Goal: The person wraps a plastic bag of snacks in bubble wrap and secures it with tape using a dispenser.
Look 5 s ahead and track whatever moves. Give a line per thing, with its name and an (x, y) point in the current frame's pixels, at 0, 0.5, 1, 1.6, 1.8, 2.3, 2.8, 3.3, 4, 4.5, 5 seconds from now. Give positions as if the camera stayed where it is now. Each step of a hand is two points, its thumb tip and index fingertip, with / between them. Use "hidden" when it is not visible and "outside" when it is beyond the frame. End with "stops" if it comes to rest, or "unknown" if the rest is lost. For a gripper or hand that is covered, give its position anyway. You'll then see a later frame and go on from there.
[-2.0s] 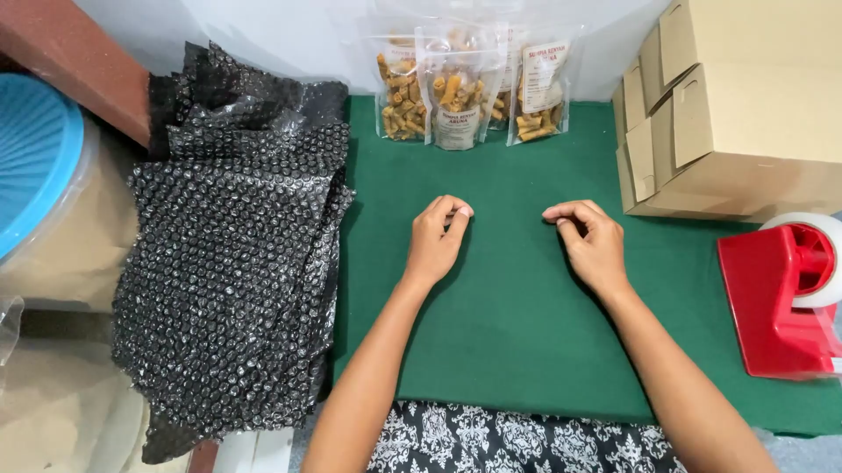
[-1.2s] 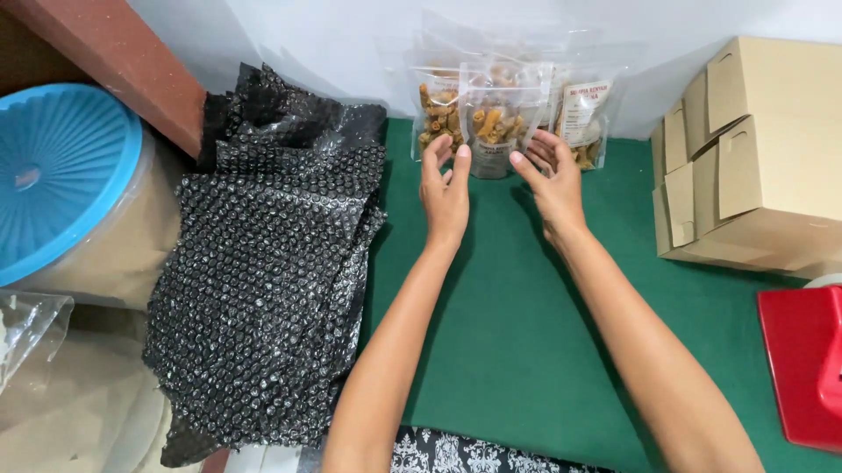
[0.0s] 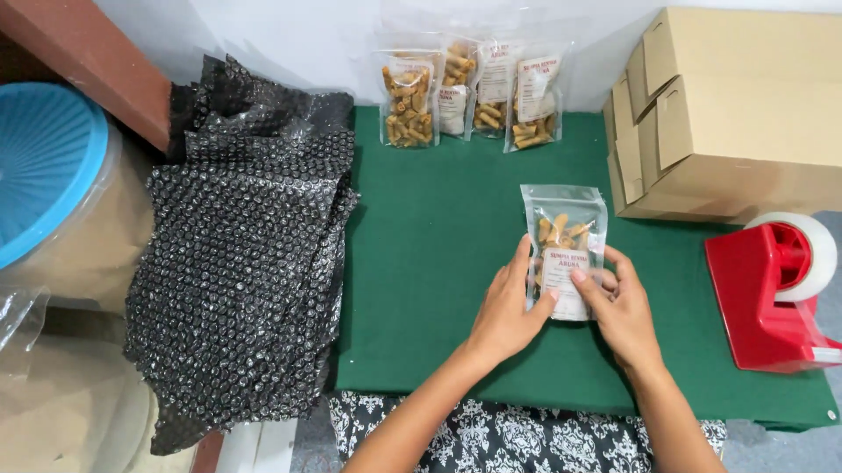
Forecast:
clear snack pouch with white label: (564, 252) (579, 270) (576, 273) (554, 287) (554, 287) (554, 287) (554, 287) (554, 287) (554, 287) (554, 287) (561, 314)
black bubble wrap sheet: (247, 296) (247, 296) (247, 296) (247, 296) (247, 296) (247, 296) (252, 287) (253, 283) (451, 202) (496, 243) (494, 250)
left hand: (552, 298)/(527, 237) (568, 311)/(546, 267) (565, 312)/(544, 272) (558, 327)/(533, 270) (525, 330)/(527, 302) (318, 310)/(303, 289) (296, 299)/(263, 283) (281, 297)/(281, 288) (395, 269)/(402, 257) (440, 311)/(454, 309) (495, 317)/(506, 268)
right hand: (576, 273)/(595, 246) (588, 287)/(611, 265) (587, 289)/(602, 267) (609, 290)/(606, 272) (614, 281)/(611, 265) (398, 247)/(391, 241) (328, 229)/(323, 212) (335, 228)/(324, 210) (535, 244)/(557, 209) (562, 312)/(573, 289) (542, 316)/(574, 273)

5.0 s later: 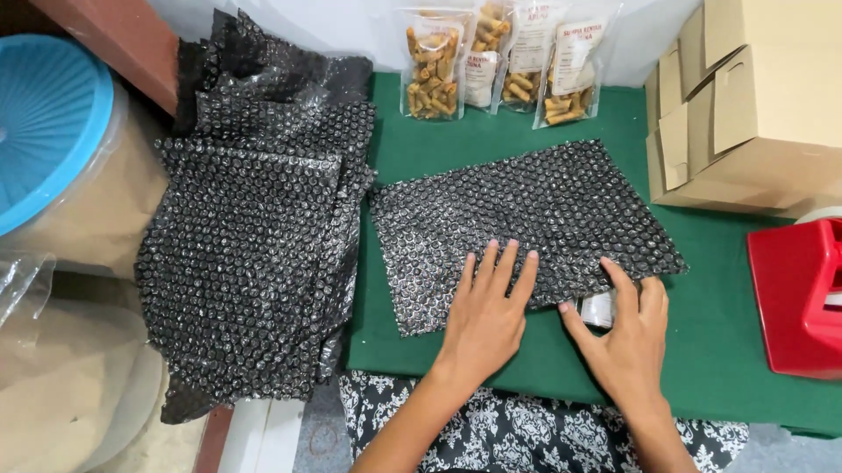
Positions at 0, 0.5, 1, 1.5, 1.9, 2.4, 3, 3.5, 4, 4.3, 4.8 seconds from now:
clear snack pouch with white label: (597, 309) (656, 272) (657, 240) (655, 253) (691, 261) stops
black bubble wrap sheet: (520, 234) (516, 230) (513, 242) (510, 238) (524, 239) (524, 240) (515, 240) (524, 238) (509, 236) (534, 227) (525, 217)
left hand: (516, 304)/(533, 254) (526, 297)/(529, 262) (551, 328)/(522, 276) (542, 320)/(529, 260) (532, 297)/(524, 258) (589, 330)/(576, 288) (579, 310)/(552, 262) (579, 306)/(561, 254) (525, 246)/(542, 240) (518, 227)/(531, 245) (422, 233)/(421, 204)
right hand: (567, 306)/(606, 263) (623, 309)/(655, 264) (621, 310)/(610, 278) (620, 311)/(646, 259) (631, 322)/(671, 259) (641, 323)/(684, 261) (656, 262)/(656, 254) (610, 280)/(675, 231) (540, 325)/(585, 262) (562, 307)/(632, 233) (630, 283)/(632, 250)

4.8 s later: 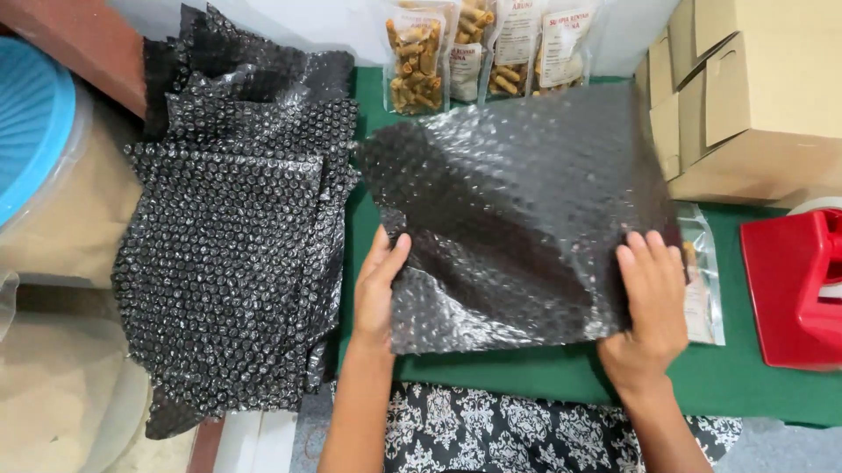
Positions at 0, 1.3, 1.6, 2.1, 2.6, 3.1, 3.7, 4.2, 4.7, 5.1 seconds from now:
clear snack pouch with white label: (697, 276) (665, 271) (702, 273) (522, 253) (501, 247) (486, 237) (528, 228) (596, 208) (620, 222) (554, 216)
black bubble wrap sheet: (513, 221) (501, 241) (505, 243) (506, 244) (505, 242) (513, 242) (303, 180) (476, 224) (476, 245) (507, 249)
left hand: (408, 239)/(407, 207) (388, 239)/(369, 200) (395, 241)/(381, 200) (405, 252)/(377, 217) (391, 262)/(372, 238) (417, 267)/(411, 265) (355, 248)/(309, 224) (594, 267)/(562, 231) (571, 293)/(559, 237) (482, 246)/(488, 222)
right hand: (622, 287)/(623, 252) (644, 289)/(679, 245) (680, 289)/(730, 244) (524, 272)/(541, 221) (501, 259)/(520, 213) (480, 250)/(497, 207) (525, 231)/(545, 195) (589, 233)/(596, 190) (618, 234)/(641, 196) (562, 228)/(577, 185)

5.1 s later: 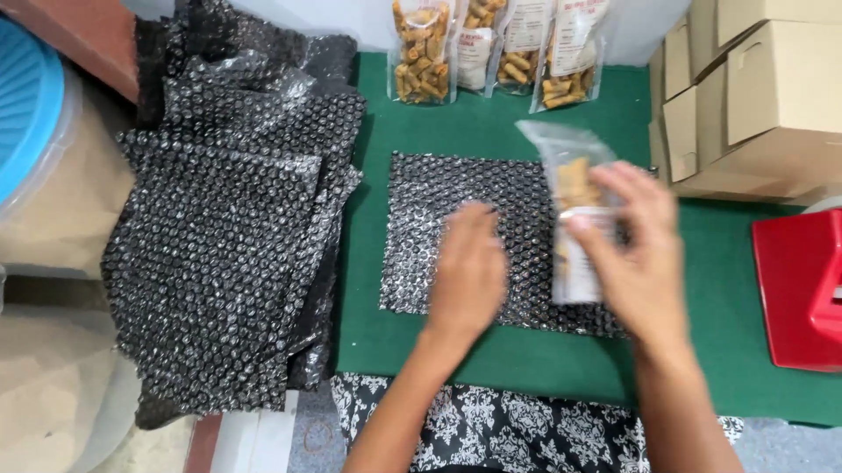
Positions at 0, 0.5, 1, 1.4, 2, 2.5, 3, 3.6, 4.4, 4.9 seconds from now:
clear snack pouch with white label: (579, 213) (481, 231) (466, 227) (457, 234) (479, 235) (482, 235) (501, 230) (506, 231) (492, 242) (499, 230)
black bubble wrap sheet: (516, 243) (533, 245) (523, 230) (531, 241) (539, 249) (546, 251) (558, 250) (560, 250) (550, 252) (561, 248)
left hand: (489, 239)/(496, 214) (436, 266)/(389, 209) (430, 252)/(385, 212) (426, 251)/(388, 214) (426, 246)/(401, 217) (450, 244)/(428, 219) (498, 289)/(499, 254) (513, 312)/(509, 284) (464, 269)/(453, 224) (486, 258)/(452, 181)
right hand: (575, 223)/(592, 178) (468, 244)/(487, 200) (469, 239)/(476, 201) (463, 240)/(465, 208) (484, 239)/(489, 211) (484, 243)/(493, 216) (493, 236)/(493, 217) (495, 237)/(494, 216) (503, 237)/(519, 202) (520, 229)/(524, 195)

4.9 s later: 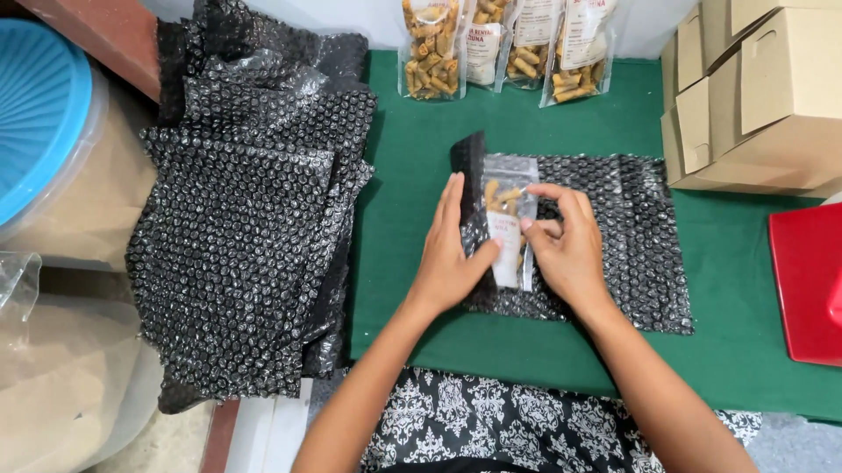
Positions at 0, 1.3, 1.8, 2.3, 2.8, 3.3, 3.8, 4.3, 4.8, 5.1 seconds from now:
clear snack pouch with white label: (507, 223) (496, 218) (497, 219) (500, 216) (509, 217) (513, 216) (512, 215) (510, 211) (509, 207) (514, 197)
black bubble wrap sheet: (568, 240) (570, 229) (571, 227) (573, 224) (576, 223) (580, 221) (574, 227) (568, 227) (571, 225) (577, 223)
left hand: (494, 250)/(459, 176) (448, 194)/(444, 189) (451, 185)/(445, 178) (456, 203)/(451, 195) (475, 209)/(490, 200) (489, 223)/(453, 182) (496, 218)/(465, 202) (495, 218)/(463, 193) (501, 216)/(495, 172) (511, 218)/(504, 171)
right hand: (528, 223)/(531, 188) (515, 226)/(530, 204) (516, 227)/(530, 206) (518, 225)/(529, 206) (522, 227)/(515, 219) (523, 226)/(516, 219) (525, 223)/(513, 220) (513, 232)/(507, 224) (498, 252)/(506, 216) (474, 302)/(523, 239)

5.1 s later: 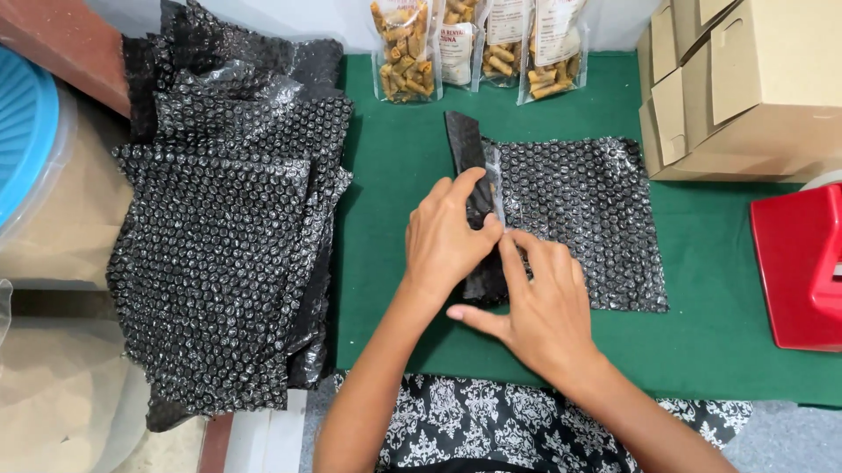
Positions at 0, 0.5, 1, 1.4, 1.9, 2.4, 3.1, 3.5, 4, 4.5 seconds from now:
clear snack pouch with white label: (492, 197) (477, 214) (491, 221) (507, 225) (518, 220) (517, 217) hidden hidden hidden hidden
black bubble wrap sheet: (555, 221) (538, 201) (505, 179) (506, 179) (513, 174) (509, 173) (514, 156) (510, 179) (503, 199) (500, 203)
left hand: (490, 219)/(481, 171) (482, 252)/(451, 209) (469, 254)/(467, 239) (485, 256)/(474, 241) (494, 247)/(477, 237) (492, 237)/(506, 210) (484, 220)/(492, 188) (468, 188)/(471, 181) (462, 215)/(434, 169) (445, 209)/(434, 194)
right hand: (456, 305)/(502, 239) (499, 294)/(495, 258) (558, 277)/(529, 247) (576, 258)/(544, 250) (535, 287)/(530, 247) (562, 266)/(540, 241) (567, 225)/(566, 194) (578, 189)/(580, 177) (560, 188)/(566, 180) (550, 184)/(553, 176)

